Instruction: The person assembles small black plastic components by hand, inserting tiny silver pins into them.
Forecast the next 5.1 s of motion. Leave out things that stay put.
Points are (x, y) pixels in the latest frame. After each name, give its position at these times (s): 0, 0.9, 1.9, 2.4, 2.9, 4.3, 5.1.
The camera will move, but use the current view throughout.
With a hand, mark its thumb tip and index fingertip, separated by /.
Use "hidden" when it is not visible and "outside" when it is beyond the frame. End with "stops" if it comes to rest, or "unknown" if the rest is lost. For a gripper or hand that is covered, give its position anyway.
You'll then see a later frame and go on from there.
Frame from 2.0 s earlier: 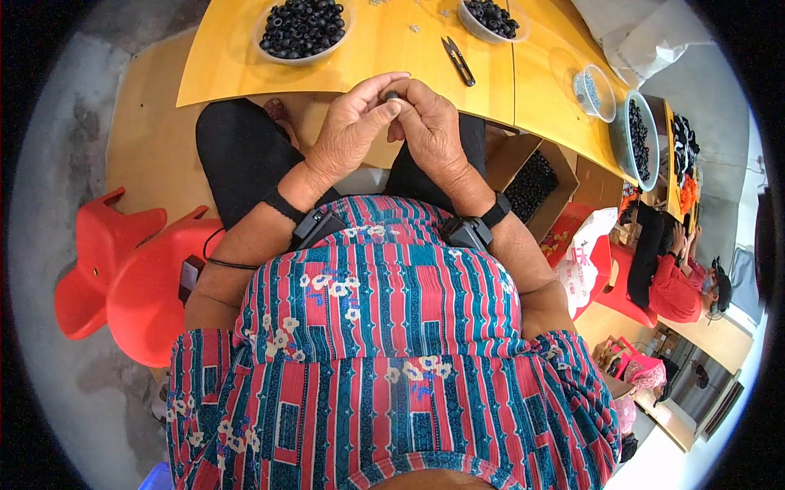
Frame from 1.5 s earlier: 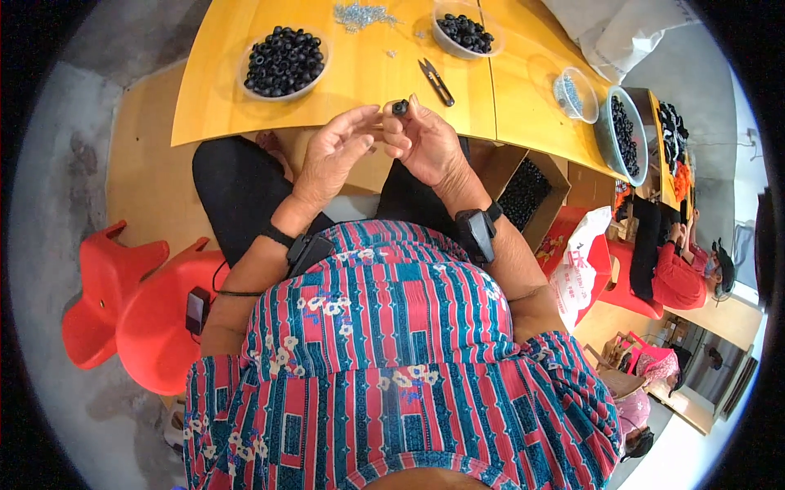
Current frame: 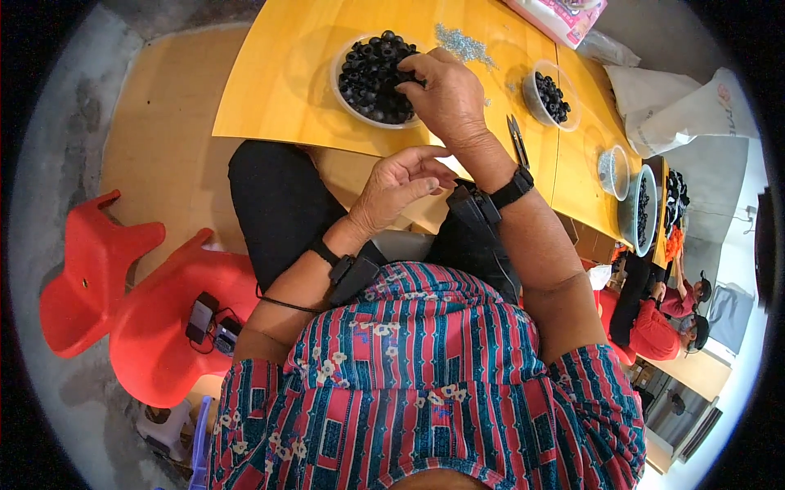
round black plastic shell: hidden (435, 144) (426, 178) (417, 175) (417, 131) (394, 108) (394, 109)
small clump of silver pins: (487, 102) (487, 102) (474, 104) (468, 117) (460, 119) (436, 108) (436, 108)
left hand: (438, 182)/(447, 154) (417, 146)/(436, 146) (417, 175)/(431, 177) (413, 172)/(425, 170) (447, 129)/(444, 114) (422, 109)/(422, 108) (423, 109)/(422, 107)
right hand: (406, 87)/(407, 71) (434, 153)/(432, 136) (473, 109)/(480, 104) (472, 116)/(467, 115) (465, 116)/(456, 114) (436, 106)/(429, 105) (439, 109)/(436, 100)

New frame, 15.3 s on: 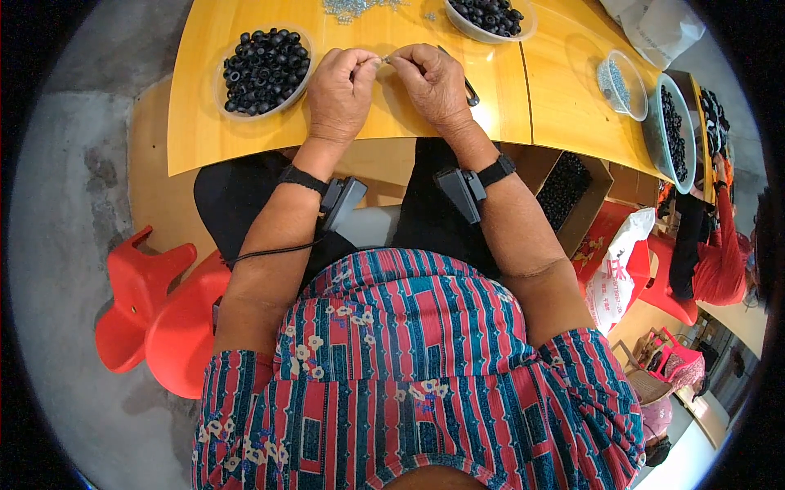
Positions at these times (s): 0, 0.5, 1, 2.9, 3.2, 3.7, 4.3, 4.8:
round black plastic shell: hidden hidden hidden (349, 107) (345, 103) (341, 97) (348, 100) (376, 109)
small clump of silver pins: (381, 60) (375, 54) (375, 56) (375, 78) stops
left hand: (375, 63)/(370, 61) (370, 58)/(364, 56) (370, 59)/(367, 56) (351, 114)/(365, 88) (341, 111)/(363, 88) (327, 104)/(349, 79) (336, 111)/(351, 85) (376, 122)/(374, 87)
right hand: (396, 63)/(399, 61) (395, 64)/(400, 62) (412, 60)/(410, 53) (397, 103)/(389, 98) (406, 104)/(399, 99) (410, 99)/(404, 93) (407, 98)/(399, 92) (395, 105)/(388, 97)

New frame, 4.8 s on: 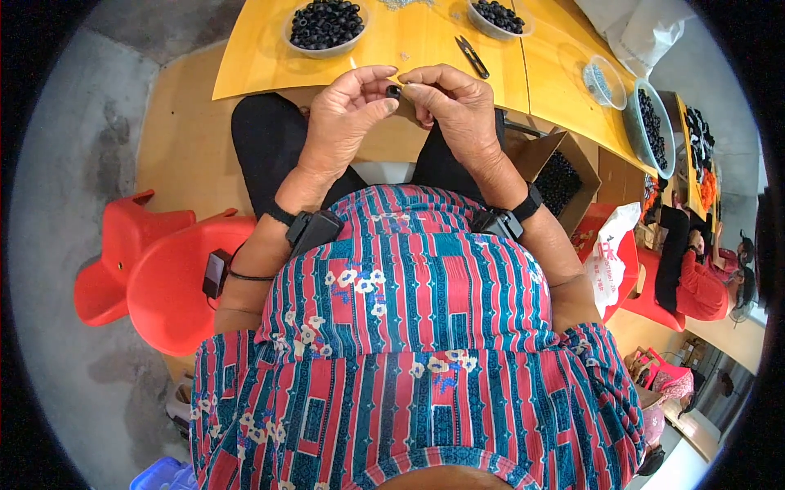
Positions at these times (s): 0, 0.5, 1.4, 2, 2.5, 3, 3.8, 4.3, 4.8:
round black plastic shell: (392, 92) (396, 97) (389, 134) (406, 154) (410, 155) (408, 152) stops
tiny silver pin: (402, 88) (403, 95) (391, 133) (407, 153) (411, 155) (411, 151) stops
left hand: (392, 103)/(392, 73) (397, 110)/(388, 61) (393, 145)/(385, 110) (406, 169)/(402, 132) (411, 170)/(406, 134) (410, 169)/(404, 130) (410, 168)/(402, 130) (408, 164)/(401, 128) (410, 162)/(402, 127)
right hand: (411, 89)/(405, 82) (411, 98)/(404, 89) (414, 105)/(408, 98) (363, 55)/(362, 43) (356, 59)/(359, 48) (357, 57)/(364, 47) (366, 60)/(356, 46) stops

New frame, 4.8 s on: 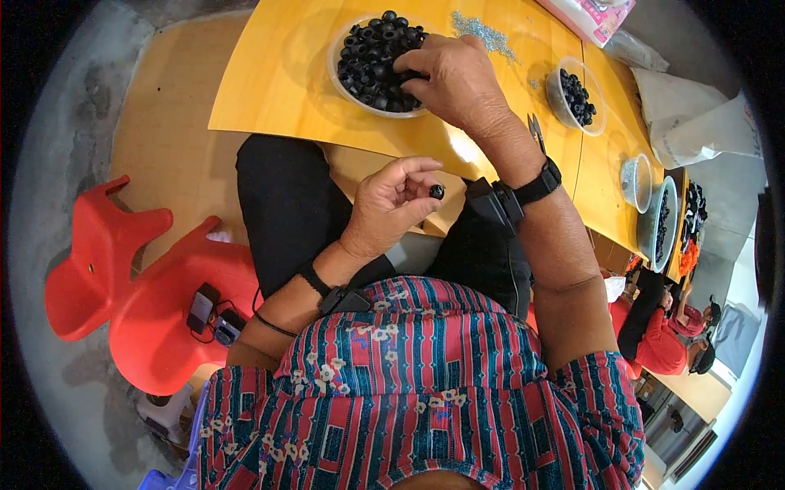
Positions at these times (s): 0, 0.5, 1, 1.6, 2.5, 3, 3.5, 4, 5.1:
round black plastic shell: (437, 191) (434, 187) (414, 171) (430, 142) (459, 149) stops
tiny silver pin: (439, 191) (436, 187) (415, 171) (432, 140) hidden hidden hidden hidden hidden
small black plastic insert: hidden hidden (452, 72) (472, 138) (478, 143) (476, 142) stops
left hand: (435, 205)/(436, 166) (434, 201)/(434, 163) (414, 182)/(411, 143) (430, 159)/(429, 109) (455, 164)/(468, 114) (456, 166)/(470, 116) (455, 165)/(468, 116) stops
right hand: (412, 82)/(408, 68) (404, 76)/(404, 68) (467, 72)/(445, 68) (489, 141)/(475, 129) (489, 148)/(474, 132) (487, 147)/(474, 132) (484, 147)/(473, 133) stops

